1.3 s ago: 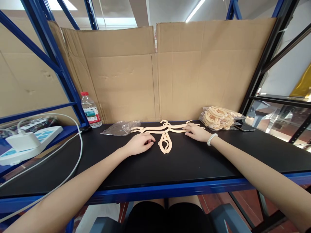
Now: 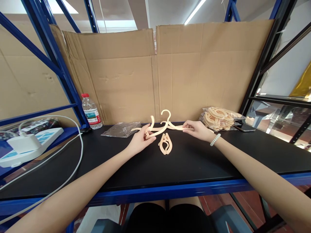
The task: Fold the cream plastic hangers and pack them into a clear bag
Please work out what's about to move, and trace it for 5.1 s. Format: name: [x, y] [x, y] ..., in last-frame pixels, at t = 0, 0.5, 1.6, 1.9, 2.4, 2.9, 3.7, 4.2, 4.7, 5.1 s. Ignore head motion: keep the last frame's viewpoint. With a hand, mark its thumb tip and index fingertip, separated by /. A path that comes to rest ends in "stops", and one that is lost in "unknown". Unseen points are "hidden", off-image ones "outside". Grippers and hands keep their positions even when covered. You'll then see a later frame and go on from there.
cream folding plastic hanger: [168, 124] [165, 125] [164, 124] [163, 123] [163, 123] [168, 133] [163, 141] stops
left hand: [155, 137]/[152, 127] [154, 136]/[154, 136] [153, 135]/[153, 134] [152, 135]/[152, 134] [153, 132]/[153, 131] [153, 130]/[152, 132] [158, 133]/[159, 134] [158, 133]/[160, 132] [160, 134]/[161, 134] [159, 133]/[159, 132]
right hand: [184, 129]/[185, 129] [181, 131]/[180, 131] [187, 128]/[181, 127] [187, 127]/[181, 127] [185, 128]/[182, 122] [189, 117]/[192, 119] [173, 145]/[165, 138] [173, 146]/[165, 137] [171, 149]/[163, 139] [171, 148]/[162, 138]

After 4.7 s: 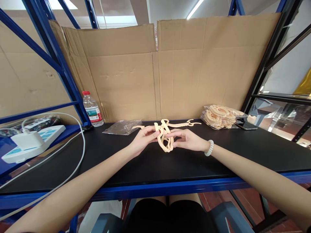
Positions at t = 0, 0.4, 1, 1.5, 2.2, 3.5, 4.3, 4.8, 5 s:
cream folding plastic hanger: [167, 142] [167, 142] [167, 142] [167, 142] [167, 142] [174, 137] stops
cream folding plastic hanger: [165, 138] [163, 140] [164, 141] [157, 139] [155, 142] [163, 138] stops
left hand: [161, 132]/[162, 131] [160, 131]/[159, 130] [162, 134]/[161, 133] [157, 131]/[156, 132] [153, 145]/[155, 134] [161, 147]/[165, 141] [159, 143]/[163, 139] [152, 140]/[151, 139] [152, 141]/[152, 142]
right hand: [172, 146]/[164, 137] [172, 146]/[163, 135] [173, 148]/[162, 137] [175, 133]/[169, 124] [174, 138]/[169, 131] [173, 147]/[169, 138] [178, 132]/[175, 131] [195, 123]/[191, 121] [190, 127]/[185, 124]

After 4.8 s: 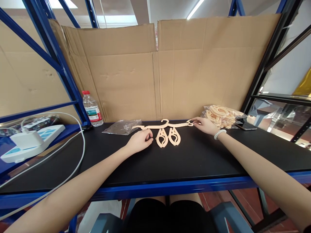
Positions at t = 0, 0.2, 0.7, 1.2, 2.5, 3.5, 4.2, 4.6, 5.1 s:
cream folding plastic hanger: [167, 125] [167, 125] [167, 125] [168, 126] [179, 110] [168, 115] [163, 122] [161, 122] [161, 120]
left hand: [152, 140]/[151, 139] [152, 141]/[152, 142] [152, 142]/[152, 142] [152, 142]/[153, 142] [142, 127]/[143, 124] [151, 128]/[142, 121] [152, 130]/[152, 128] [152, 130]/[153, 128] [153, 130]/[152, 126]
right hand: [195, 123]/[191, 121] [190, 127]/[185, 124] [187, 129]/[183, 126] [187, 129]/[183, 126] [194, 118]/[195, 119] [186, 124]/[186, 124] [187, 124]/[186, 125] [186, 126]/[181, 126] [183, 126]/[183, 121]

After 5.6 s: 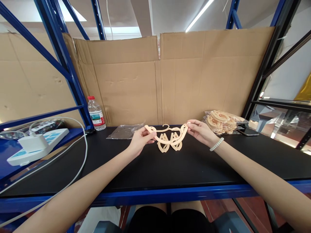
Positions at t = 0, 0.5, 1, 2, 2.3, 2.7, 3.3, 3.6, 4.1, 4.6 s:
cream folding plastic hanger: [169, 140] [170, 147] [169, 148] [169, 148] [175, 141] [190, 138] [188, 142] stops
left hand: [158, 133]/[155, 130] [167, 143]/[166, 140] [168, 144]/[165, 142] [169, 145]/[166, 142] [167, 143]/[165, 137] [162, 139]/[159, 134] [161, 137]/[158, 134] [160, 137]/[159, 134] [158, 134]/[158, 134] [153, 143]/[157, 143]
right hand: [188, 124]/[189, 122] [175, 145]/[172, 139] [174, 146]/[171, 141] [173, 148]/[168, 143] [177, 137]/[173, 133] [189, 138]/[186, 131] [187, 140]/[187, 138] [186, 140]/[187, 138] [188, 138]/[187, 138] [187, 141]/[185, 136]

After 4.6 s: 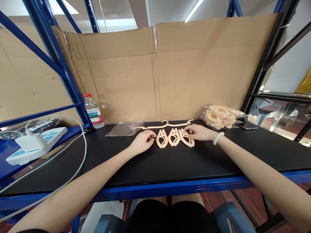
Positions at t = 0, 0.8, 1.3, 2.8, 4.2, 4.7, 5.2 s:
cream folding plastic hanger: [166, 125] [166, 125] [166, 125] [173, 122] [161, 122] stops
left hand: [152, 140]/[156, 139] [154, 141]/[158, 140] [153, 140]/[157, 139] [152, 137]/[156, 138] [156, 136]/[159, 127] [155, 133]/[158, 128] [156, 133]/[157, 129]
right hand: [186, 137]/[185, 132] [184, 127]/[183, 125] [188, 126]/[186, 126] [190, 124]/[189, 125] [183, 123]/[183, 125] [185, 122]/[184, 123] [184, 124]/[180, 121]

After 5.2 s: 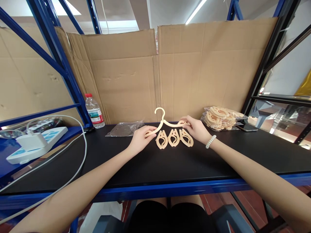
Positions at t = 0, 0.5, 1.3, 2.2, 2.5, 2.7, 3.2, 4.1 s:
cream folding plastic hanger: [162, 122] [165, 121] [167, 139] [164, 140] [164, 139] [164, 140] [164, 141] [160, 140]
left hand: [156, 134]/[157, 130] [152, 128]/[149, 123] [159, 132]/[158, 129] [162, 134]/[159, 132] [162, 135]/[159, 132] [163, 136]/[161, 132] [162, 135]/[160, 133] [159, 131]/[159, 131]
right hand: [184, 125]/[180, 122] [184, 123]/[183, 117] [179, 127]/[179, 125] [172, 141]/[167, 136] [172, 141]/[163, 136] [171, 145]/[162, 137] [171, 147]/[165, 143] [172, 146]/[170, 143]

